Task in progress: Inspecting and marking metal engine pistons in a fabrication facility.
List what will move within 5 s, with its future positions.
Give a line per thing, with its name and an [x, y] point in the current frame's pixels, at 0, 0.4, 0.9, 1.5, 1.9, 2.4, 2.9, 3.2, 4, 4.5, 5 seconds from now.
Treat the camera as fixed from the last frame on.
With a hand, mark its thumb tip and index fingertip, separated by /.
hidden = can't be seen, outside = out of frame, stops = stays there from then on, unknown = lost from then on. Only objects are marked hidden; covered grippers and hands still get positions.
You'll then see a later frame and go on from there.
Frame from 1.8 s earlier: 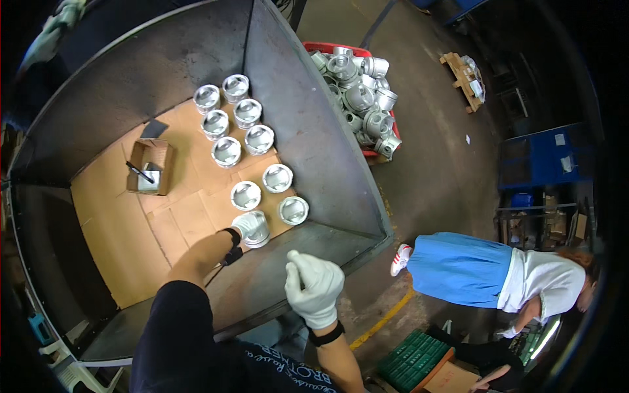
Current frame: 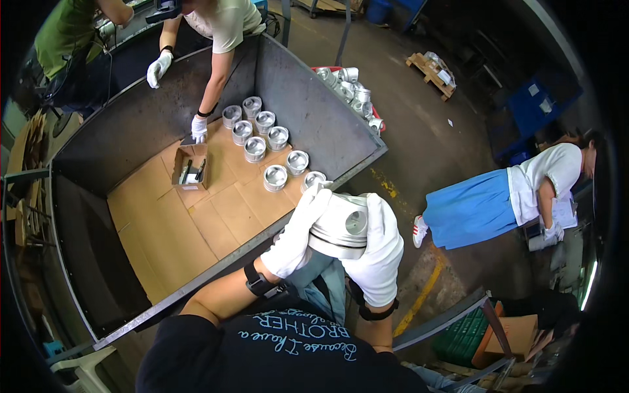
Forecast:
silver metal piston: [340, 226] [327, 227] [319, 226] [292, 173] [292, 180] [283, 185] [280, 172] [280, 170] [316, 270] [317, 280] [317, 280]
black marker pen: [186, 172] [186, 172] hidden hidden hidden hidden hidden hidden [343, 240] [346, 263] [352, 269]
small open cardboard box: [191, 167] [191, 167] [191, 167] [191, 167] [200, 187] [209, 217] hidden hidden [262, 215] stops
left hand: [317, 194]/[333, 184] [306, 193]/[329, 193] [290, 197]/[312, 194] [182, 158]/[182, 159] [203, 199]/[204, 202] [213, 224]/[210, 225] [233, 202]/[231, 204] [230, 196]/[228, 199] [332, 256]/[333, 247] [322, 250]/[328, 241] [323, 204]/[321, 226]
right hand: [338, 236]/[373, 194] [331, 237]/[351, 197] [309, 248]/[361, 185] [293, 190]/[320, 157] [285, 196]/[324, 165] [282, 202]/[308, 165] [272, 194]/[300, 155] [271, 189]/[296, 154] [315, 288]/[332, 251] [351, 262]/[344, 261] [347, 268]/[335, 272]

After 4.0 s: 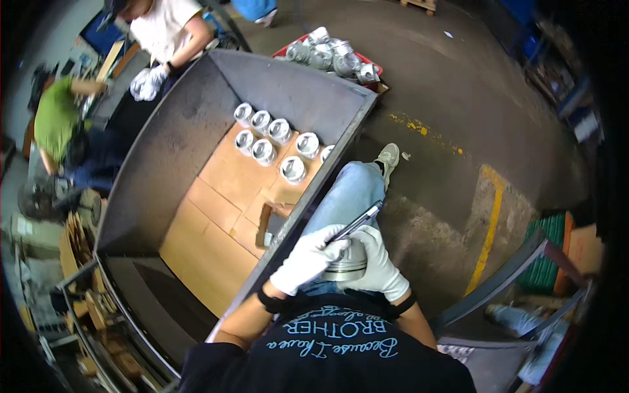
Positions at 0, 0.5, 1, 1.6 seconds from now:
black marker pen: [356, 223] [369, 245] [373, 253] [393, 227]
left hand: [348, 244]/[350, 233] [334, 242]/[341, 228] [317, 194]/[323, 218] [353, 275]/[339, 260]
right hand: [348, 278]/[355, 235] [377, 241]/[369, 242] [370, 252]/[361, 258] [415, 224]/[394, 213]

